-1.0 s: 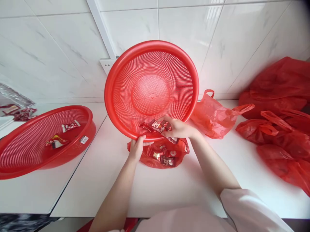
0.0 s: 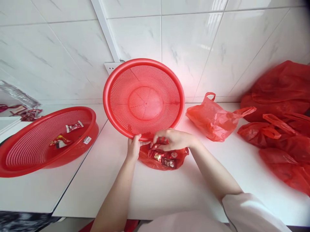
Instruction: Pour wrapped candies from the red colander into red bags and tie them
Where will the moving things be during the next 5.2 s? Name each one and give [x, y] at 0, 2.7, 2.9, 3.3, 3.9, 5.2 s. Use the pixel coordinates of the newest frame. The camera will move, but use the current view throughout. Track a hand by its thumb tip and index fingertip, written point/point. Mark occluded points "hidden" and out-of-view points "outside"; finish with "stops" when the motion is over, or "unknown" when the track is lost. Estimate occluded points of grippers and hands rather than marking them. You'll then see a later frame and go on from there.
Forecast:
red plastic colander: [144, 99] [41, 146] stops
red plastic bag: [163, 156] [166, 148] [157, 154] [164, 154] [161, 166] [164, 153]
left hand: [141, 134]/[142, 130] [132, 149]/[132, 150] [133, 154]/[133, 154] [118, 144]/[119, 151] [173, 137]/[174, 134] [162, 133]/[166, 134]
right hand: [160, 147]/[154, 144] [131, 165]/[122, 159] [177, 149]/[174, 134] [206, 134]/[201, 124] [173, 137]/[157, 137] [169, 121]/[162, 114]

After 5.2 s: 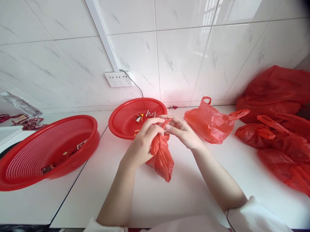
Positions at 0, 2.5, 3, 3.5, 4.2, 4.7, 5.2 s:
red plastic bag: [210, 122] [210, 122] [210, 122] [210, 122] [199, 132] [199, 152] [179, 160]
left hand: [160, 138]/[164, 138] [149, 139]/[148, 136] [150, 139]/[150, 135] [140, 134]/[137, 133] [161, 146]/[165, 144] [191, 156]/[189, 153] [156, 152]/[156, 153]

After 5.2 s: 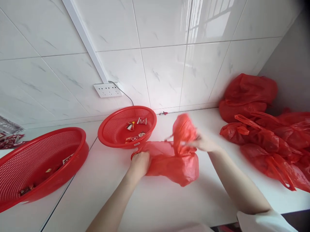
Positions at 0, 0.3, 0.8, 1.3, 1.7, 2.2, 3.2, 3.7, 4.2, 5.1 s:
red plastic colander: [127, 127] [127, 127] [127, 127] [127, 127] [127, 127] [127, 127] [141, 115] [141, 119] [140, 119] [130, 118]
red plastic bag: [169, 164] [167, 161] [165, 171] [159, 164] [158, 161] [145, 169] stops
red plastic bag: [184, 134] [221, 97] [218, 99] [201, 125] stops
shiny red candy packet: hidden hidden hidden hidden hidden hidden [150, 135] [150, 123] [156, 129] [151, 155]
red and white patterned candy packet: hidden hidden hidden hidden hidden hidden [140, 135] [145, 141] [144, 140] [139, 140]
left hand: [147, 159]/[148, 160] [148, 162]/[146, 160] [155, 171]/[160, 170] [150, 173]/[151, 168] [144, 177]/[156, 164] [125, 142]/[132, 149] [134, 153]/[137, 149] [134, 153]/[138, 152] [134, 153]/[138, 152] [129, 151]/[134, 149]
right hand: [181, 143]/[177, 141] [213, 98]/[217, 94] [208, 102]/[227, 83] [186, 166]/[175, 154] [172, 167]/[158, 154] [156, 169]/[148, 159] [157, 140]/[148, 132] [156, 121]/[153, 126] [153, 127]/[153, 127] [149, 158]/[150, 153]

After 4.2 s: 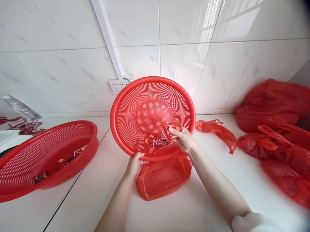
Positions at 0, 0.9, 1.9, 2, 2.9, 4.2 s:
red plastic colander: [153, 119] [143, 117] [156, 120] [156, 120] [144, 117] [145, 118]
shiny red candy packet: [171, 131] [163, 157] [157, 173] stops
left hand: [145, 154]/[149, 153] [140, 151]/[144, 149] [146, 154]/[148, 153] [146, 154]/[148, 153] [140, 151]/[143, 149] [142, 151]/[144, 149]
right hand: [169, 129]/[168, 129] [161, 162]/[162, 156] [158, 141]/[155, 140] [158, 141]/[157, 141] [161, 147]/[160, 147] [173, 127]/[171, 126]

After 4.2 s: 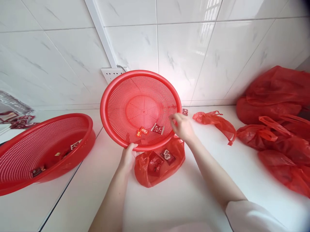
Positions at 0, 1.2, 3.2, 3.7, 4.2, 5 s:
red plastic colander: [141, 110] [163, 108] outside [26, 168] [19, 161] [19, 161]
red plastic bag: [159, 164] [159, 164] [159, 164] [159, 164] [159, 164] [161, 154]
red and white patterned candy packet: [157, 129] hidden [161, 156] [161, 156] [161, 156] hidden
left hand: [139, 144]/[142, 142] [149, 148]/[151, 143] unknown
right hand: [171, 119]/[169, 118] [153, 140]/[152, 132] [96, 181]/[94, 166] [67, 173]/[75, 158] [88, 195]/[76, 183] [207, 98]/[198, 100]

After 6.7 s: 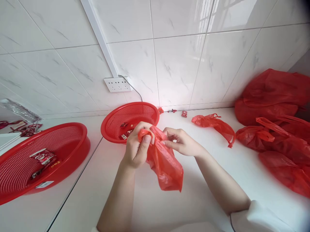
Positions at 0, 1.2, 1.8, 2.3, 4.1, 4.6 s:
red plastic bag: [164, 161] [163, 151] [178, 149] [177, 152] hidden hidden
red plastic bag: [215, 125] [215, 125] [215, 125] [215, 125] [205, 120] [161, 123]
left hand: [148, 135]/[153, 143] [146, 126]/[148, 129] [136, 125]/[131, 140] [153, 132]/[153, 135] [153, 139]/[151, 142] [161, 126]/[160, 128]
right hand: [162, 143]/[163, 144] [182, 125]/[184, 123] [208, 110]/[203, 116] [167, 152]/[171, 137] [212, 122]/[212, 119] [178, 155]/[176, 164]

